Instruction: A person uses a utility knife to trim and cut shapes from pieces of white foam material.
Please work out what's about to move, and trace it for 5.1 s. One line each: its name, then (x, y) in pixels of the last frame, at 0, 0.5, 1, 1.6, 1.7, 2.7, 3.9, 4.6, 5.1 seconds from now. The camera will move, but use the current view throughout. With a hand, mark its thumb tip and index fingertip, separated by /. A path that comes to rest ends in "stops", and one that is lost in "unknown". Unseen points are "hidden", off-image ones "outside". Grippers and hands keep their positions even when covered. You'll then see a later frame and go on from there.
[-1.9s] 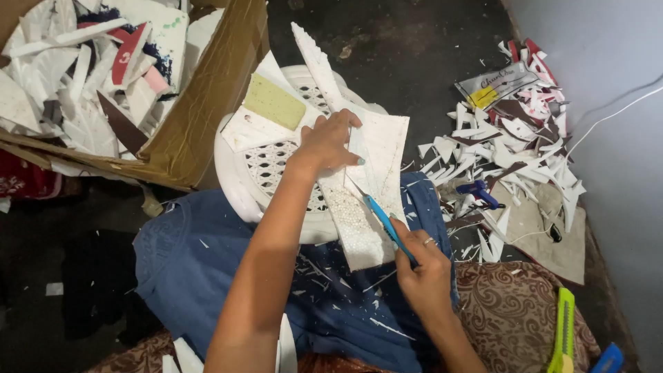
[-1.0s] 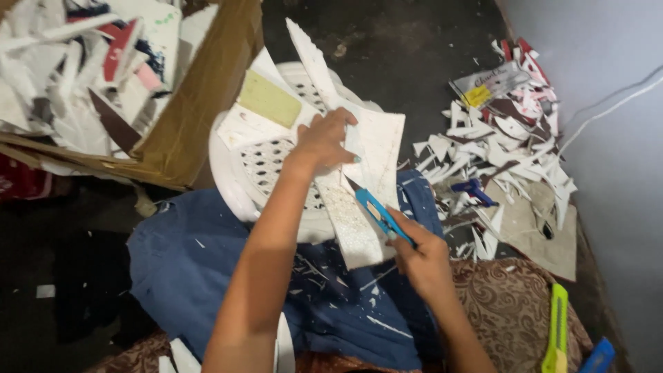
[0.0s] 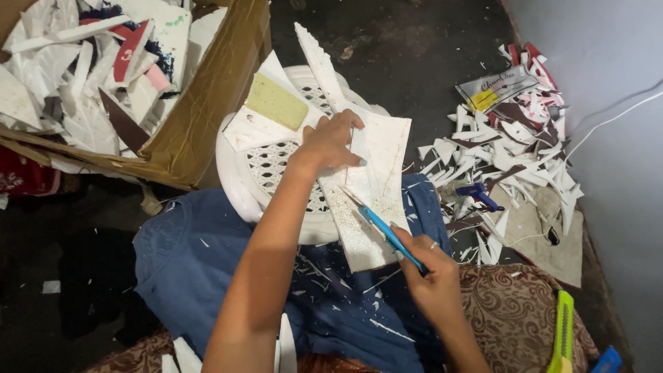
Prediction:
light blue utility knife: (391, 236) (393, 236) (393, 239) (385, 230) (384, 230) (382, 226) (395, 222) (402, 250) (391, 216)
left hand: (358, 164)/(360, 133) (361, 164)/(362, 132) (360, 164)/(361, 133) (361, 164)/(362, 133) (361, 165)/(362, 133) (359, 164)/(361, 131) (360, 166)/(359, 130) (362, 165)/(362, 134) (352, 178)/(345, 156)
right hand: (402, 258)/(396, 226) (397, 256)/(399, 228) (402, 259)/(397, 232) (400, 250)/(390, 226) (399, 250)/(389, 225) (397, 254)/(390, 224) (408, 243)/(400, 219) (415, 268)/(403, 239) (403, 243)/(398, 212)

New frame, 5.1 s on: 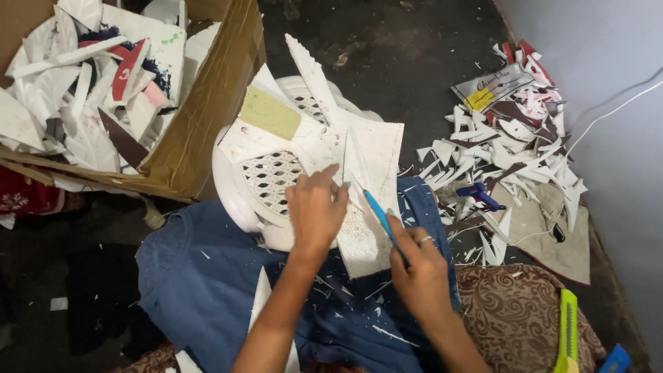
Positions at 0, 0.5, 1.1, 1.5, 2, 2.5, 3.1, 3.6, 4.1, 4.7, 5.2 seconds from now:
light blue utility knife: (383, 222) (370, 210) (396, 217) (382, 210) (385, 215) (378, 215) (392, 204) (372, 199) (395, 216) (385, 199) (384, 202)
left hand: (344, 186)/(336, 164) (346, 193)/(343, 182) (343, 191)/(341, 180) (342, 191)/(339, 181) (344, 192)/(341, 181) (346, 193)/(344, 183) (345, 193)/(345, 175) stops
right hand: (397, 248)/(391, 218) (384, 234)/(371, 209) (407, 241)/(400, 212) (393, 230)/(383, 213) (397, 236)/(388, 211) (390, 237)/(384, 211) (401, 226)/(394, 201) (385, 221)/(372, 196) (413, 245)/(397, 207) (398, 216)/(388, 192) (396, 223)/(387, 194)

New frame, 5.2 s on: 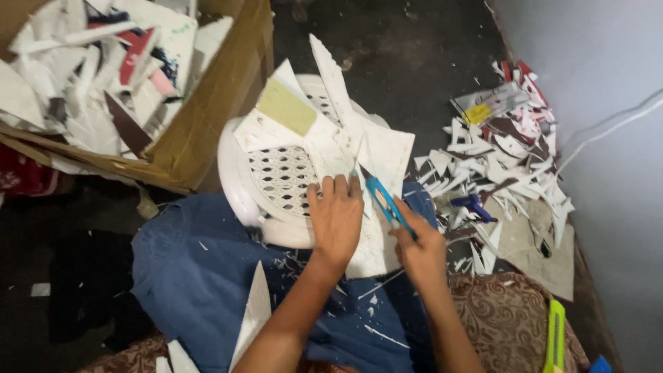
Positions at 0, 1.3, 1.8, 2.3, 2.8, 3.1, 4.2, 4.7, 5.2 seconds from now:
light blue utility knife: (388, 206) (379, 190) (395, 194) (385, 187) (390, 201) (392, 200) (395, 201) (388, 185) (384, 185)
right hand: (399, 228)/(392, 199) (391, 216)/(379, 190) (402, 216)/(399, 186) (395, 210)/(391, 180) (398, 221)/(392, 193) (400, 223)/(396, 193) (403, 227)/(396, 197) (395, 206)/(392, 178) (398, 205)/(390, 178)

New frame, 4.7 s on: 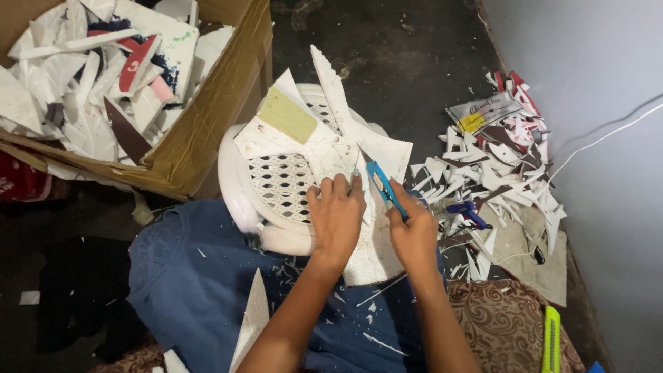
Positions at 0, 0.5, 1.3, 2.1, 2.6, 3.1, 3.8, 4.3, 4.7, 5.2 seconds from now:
light blue utility knife: (385, 189) (382, 188) (454, 228) (437, 234) (435, 232) (482, 254) (373, 323) (318, 338) (322, 345) (311, 367)
small triangular white foam piece: (364, 177) (361, 181) (371, 183) (245, 140) (72, 79) hidden hidden hidden hidden hidden
curved leaf-shaped white foam piece: hidden hidden hidden (283, 338) (283, 338) (283, 338) (275, 332) (266, 331) (273, 336) (280, 341)
white and brown foam wing: (254, 320) (254, 320) (254, 320) (254, 320) (254, 320) (254, 320) outside outside outside outside
left hand: (354, 196)/(357, 179) (356, 198)/(358, 181) (377, 210)/(351, 171) (251, 164)/(240, 150) (81, 90)/(68, 79) (197, 339)/(212, 298) outside/(304, 364) outside/(293, 367) outside outside
right hand: (392, 209)/(389, 182) (395, 208)/(388, 182) (449, 247)/(462, 225) (432, 252)/(445, 232) (430, 250)/(444, 232) (485, 260)/(479, 261) (358, 348)/(360, 354) (335, 372)/(336, 355) outside/(335, 361) outside

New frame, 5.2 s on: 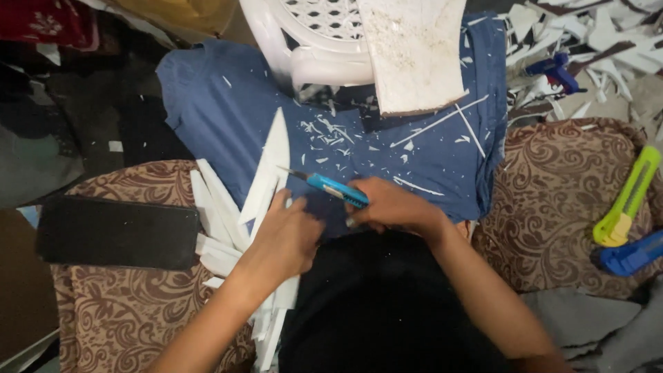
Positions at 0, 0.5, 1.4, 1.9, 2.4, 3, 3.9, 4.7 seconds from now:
light blue utility knife: (336, 190) (417, 190) (569, 39) (594, 40) (611, 40) (626, 76) (564, 198) (545, 121)
white and brown foam wing: (261, 207) (259, 218) (259, 218) (259, 218) (271, 190) (254, 219) stops
left hand: (317, 245)/(313, 240) (381, 282)/(371, 260) (383, 255)/(385, 253) (420, 258)/(506, 278) (268, 184)/(275, 166) (363, 106)/(384, 104) (339, 210)/(335, 212) (342, 225)/(330, 223)
right hand: (348, 223)/(350, 214) (428, 218)/(439, 224) (504, 61)/(508, 66) (529, 60)/(526, 69) (533, 55)/(534, 63) (562, 76)/(564, 82) (540, 203)/(541, 203) (518, 132)/(531, 149)

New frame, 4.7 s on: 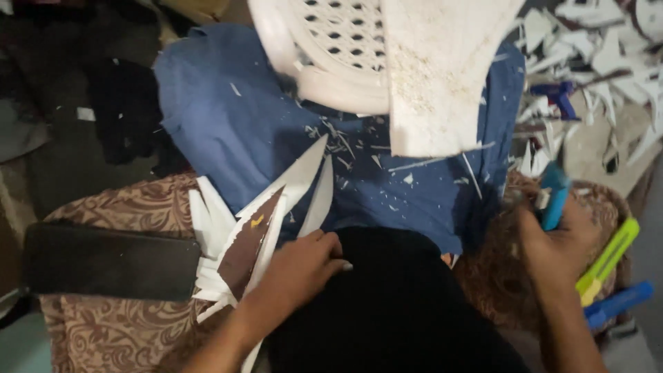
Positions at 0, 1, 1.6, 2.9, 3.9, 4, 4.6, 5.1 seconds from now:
light blue utility knife: (551, 197) (546, 199) (521, 193) (482, 101) (478, 112) (481, 120) (475, 128) (484, 125)
curved leaf-shaped white foam piece: (319, 199) (319, 199) (381, 188) (429, 66) (428, 71) (429, 68) (431, 65) (437, 54)
white and brown foam wing: (252, 238) (254, 224) (254, 230) stops
left hand: (347, 266)/(335, 261) (261, 260)/(270, 275) (388, 231)/(387, 183) (442, 68)/outside (432, 69)/(422, 0) (432, 68)/outside (433, 69)/outside (446, 55)/outside
right hand: (524, 200)/(533, 220) (508, 190)/(509, 187) (497, 188)/(499, 180) (487, 130)/(485, 97) (485, 144)/(484, 100) (486, 153)/(486, 109) (475, 160)/(482, 114) (486, 161)/(496, 114)

